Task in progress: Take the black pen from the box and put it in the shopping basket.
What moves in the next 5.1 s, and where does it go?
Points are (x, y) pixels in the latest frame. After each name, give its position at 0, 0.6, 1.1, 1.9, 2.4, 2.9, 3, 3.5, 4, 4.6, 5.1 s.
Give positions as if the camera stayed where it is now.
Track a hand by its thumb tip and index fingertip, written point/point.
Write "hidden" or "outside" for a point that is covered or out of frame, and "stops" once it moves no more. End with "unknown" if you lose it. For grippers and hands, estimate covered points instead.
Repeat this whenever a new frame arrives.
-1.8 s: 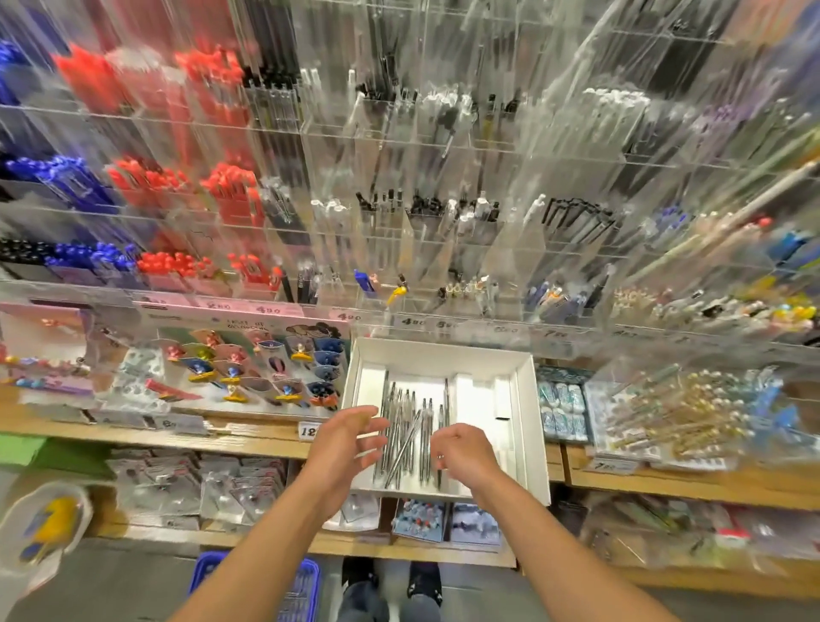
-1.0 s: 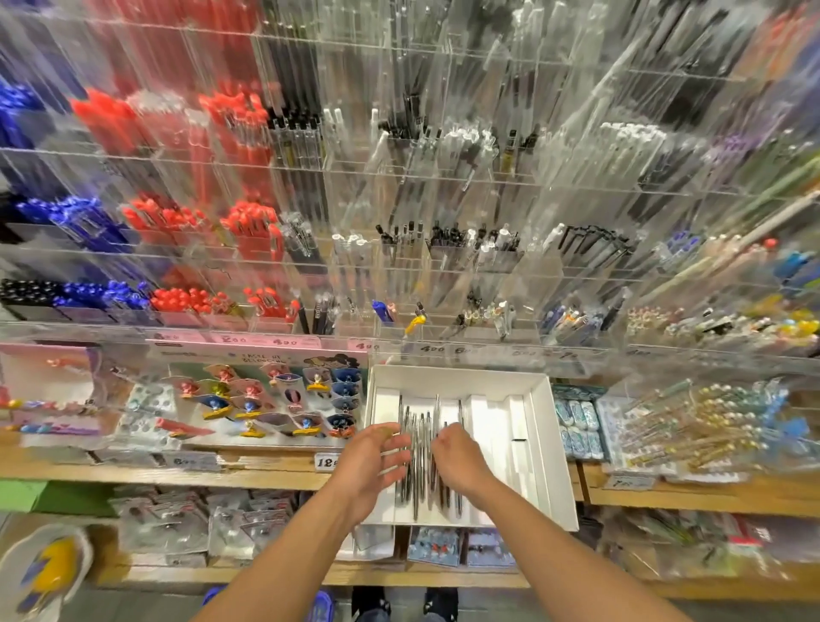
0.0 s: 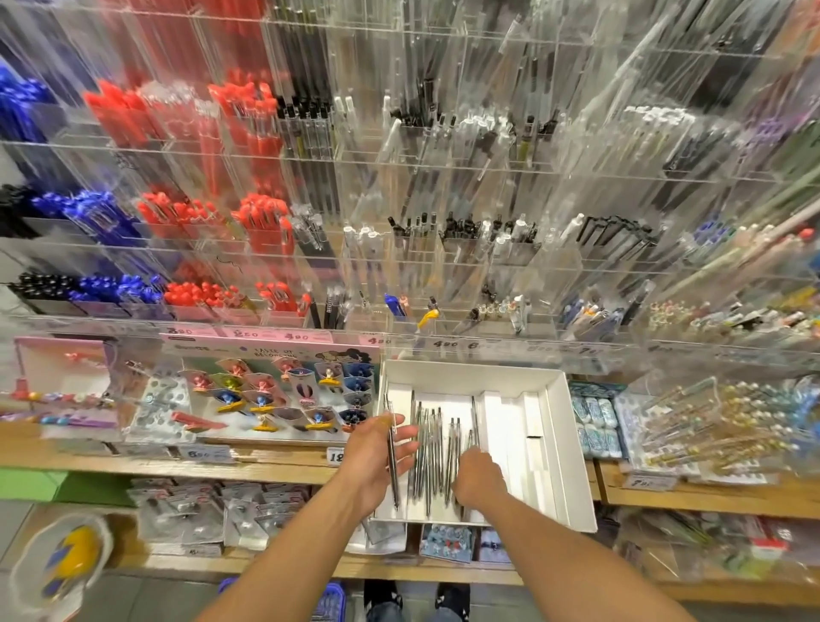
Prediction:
bunch of black pens: (392, 459) (400, 458) (407, 457) (411, 459) (405, 460) (405, 461) (406, 460) (405, 461) (402, 458) (406, 455) (390, 465)
left hand: (389, 417)/(406, 419) (405, 423)/(414, 422) (410, 430)/(412, 429) (418, 421)/(417, 421) (411, 431)/(413, 429) (415, 428)/(417, 427) (415, 427)/(419, 426) (427, 425)/(409, 425) (418, 433)/(415, 430) (433, 419)/(405, 420) (414, 434)/(407, 437)
right hand: (467, 487)/(469, 468) (446, 446)/(451, 439) (447, 456)/(455, 459) (430, 446)/(437, 435) (451, 456)/(454, 461) (443, 461)/(453, 466) (442, 454)/(453, 460) (410, 457)/(418, 447) (473, 461)/(472, 435) (412, 483)/(417, 468) (447, 454)/(449, 449)

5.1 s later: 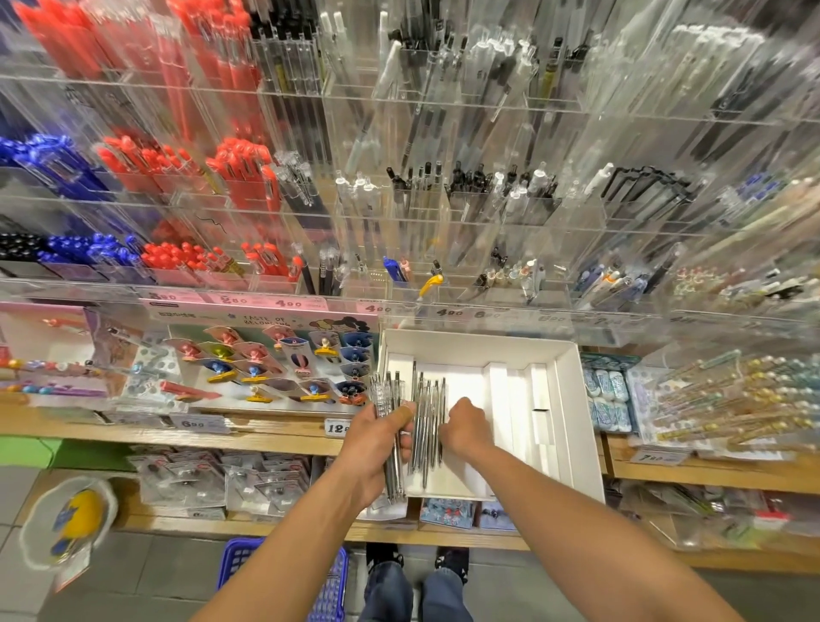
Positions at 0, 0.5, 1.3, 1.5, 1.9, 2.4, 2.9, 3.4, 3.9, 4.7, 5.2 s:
bunch of black pens: (391, 436) (396, 436) (387, 442) (387, 439) (392, 442) (381, 444) (380, 445) (386, 441) (382, 446) (385, 439) (376, 445)
left hand: (415, 408)/(407, 411) (422, 401)/(415, 406) (406, 419)/(408, 413) (411, 417)/(411, 414) (421, 407)/(413, 406) (405, 429)/(396, 414) (408, 430)/(400, 419) (414, 410)/(407, 412) (404, 428)/(398, 418) (403, 404)/(409, 406) (400, 425)/(395, 419)
right hand: (450, 427)/(451, 421) (423, 418)/(430, 406) (437, 424)/(446, 419) (445, 421)/(454, 423) (400, 436)/(408, 424) (430, 434)/(432, 441) (413, 426)/(427, 433) (414, 419)/(417, 409) (436, 427)/(442, 435) (393, 416)/(389, 395) (428, 412)/(431, 418)

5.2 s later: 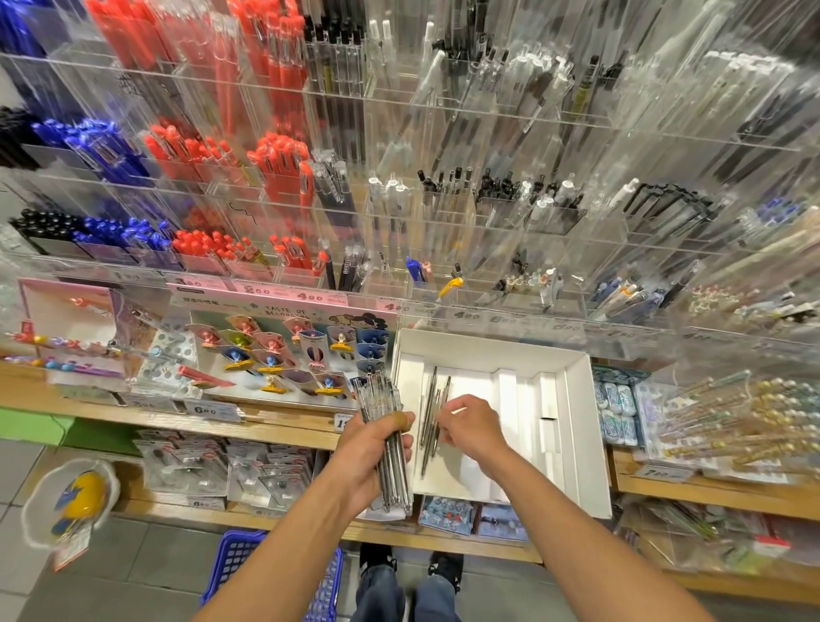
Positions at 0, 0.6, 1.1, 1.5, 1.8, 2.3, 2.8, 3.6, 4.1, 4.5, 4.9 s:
bunch of black pens: (387, 441) (390, 441) (394, 441) (377, 439) (373, 441) (384, 434) (367, 438) (373, 434) (365, 442) (346, 447) (344, 443)
left hand: (413, 422)/(406, 417) (419, 417)/(406, 414) (425, 409)/(409, 404) (406, 425)/(398, 414) (400, 425)/(397, 417) (407, 400)/(407, 404) (393, 422)/(391, 417) (392, 400)/(394, 400) (390, 419)/(388, 419) (374, 421)/(375, 420) (369, 423)/(373, 418)
right hand: (438, 413)/(441, 419) (435, 428)/(434, 439) (399, 437)/(410, 427) (437, 402)/(445, 403) (468, 426)/(468, 419) (400, 434)/(406, 419) (427, 413)/(430, 412) (431, 428)/(432, 407) (403, 430)/(402, 426) (422, 427)/(427, 426) (430, 430)/(439, 427)

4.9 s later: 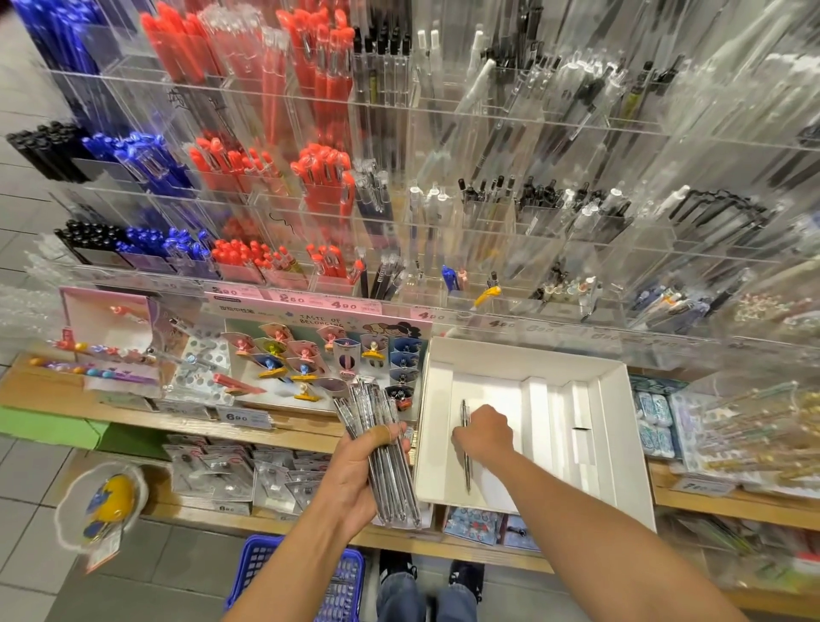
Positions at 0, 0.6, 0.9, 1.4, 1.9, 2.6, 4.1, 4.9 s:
bunch of black pens: (382, 454) (384, 460) (377, 494) outside outside outside (306, 583) (302, 590)
single black pen: (465, 444) (496, 436) (471, 445) (363, 603) outside (301, 619) hidden hidden
left hand: (407, 434)/(409, 428) (407, 441)/(399, 426) (400, 474)/(394, 461) outside outside outside (301, 596)/(290, 611) outside/(295, 620)
right hand: (460, 439)/(469, 436) (483, 413)/(475, 415) (460, 421)/(443, 420) (336, 582)/(319, 585) outside (294, 615)/(285, 619) (321, 572)/(315, 553) (317, 578)/(314, 561)

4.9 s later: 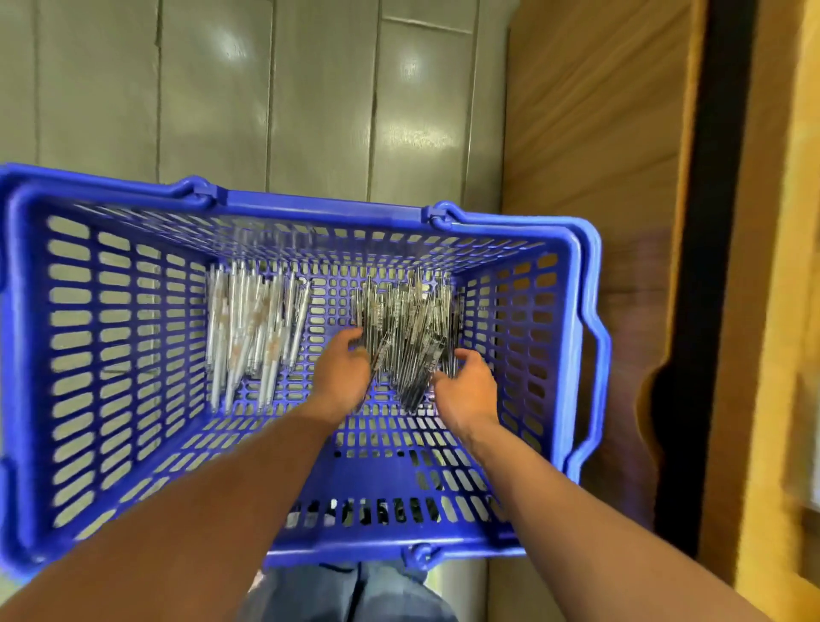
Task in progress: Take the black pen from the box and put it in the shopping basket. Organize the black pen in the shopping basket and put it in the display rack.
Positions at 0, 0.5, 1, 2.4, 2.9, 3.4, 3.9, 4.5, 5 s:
left hand: (356, 353)/(356, 328) (141, 380)/(147, 358) (21, 375)/(10, 391) unknown
right hand: (438, 370)/(457, 349) (564, 427)/(603, 412) (548, 408)/(570, 433) unknown

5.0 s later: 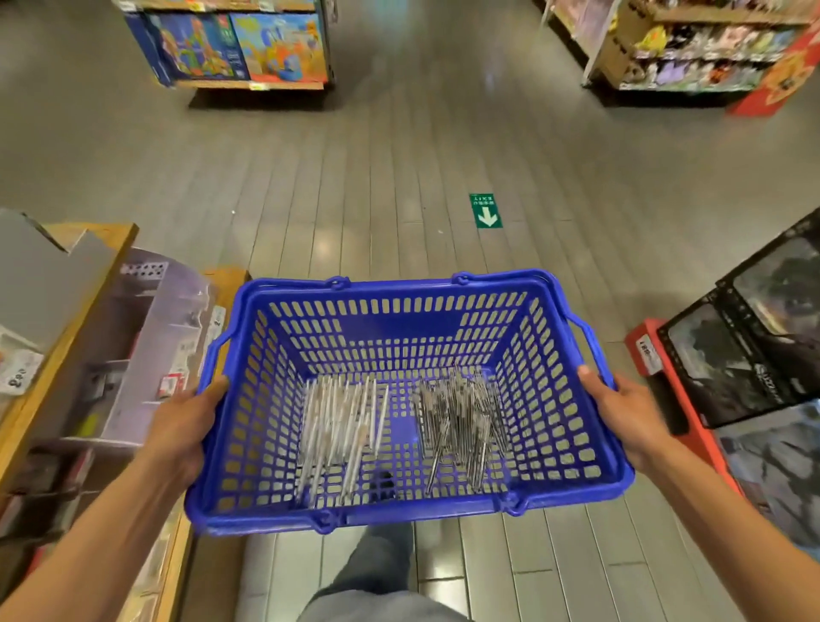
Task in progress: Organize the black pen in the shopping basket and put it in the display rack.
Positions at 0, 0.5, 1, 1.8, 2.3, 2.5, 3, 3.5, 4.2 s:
bunch of black pens: (459, 426) (424, 264) (401, 159) (280, 78) (188, 64) (142, 57) (23, 72) outside outside
blue shopping basket: (405, 408) (384, 235) (368, 135) (245, 57) (151, 43) (104, 36) outside outside outside
left hand: (229, 378)/(235, 392) (246, 214)/(252, 226) (255, 132)/(262, 146) (148, 73)/(159, 83) (68, 73)/(79, 81) (28, 74)/(38, 75) outside outside outside
right hand: (577, 367)/(574, 387) (514, 207)/(514, 225) (459, 99)/(462, 118) (306, 14)/(316, 30) outside/(198, 11) outside/(146, 4) (4, 7)/(17, 17) outside outside

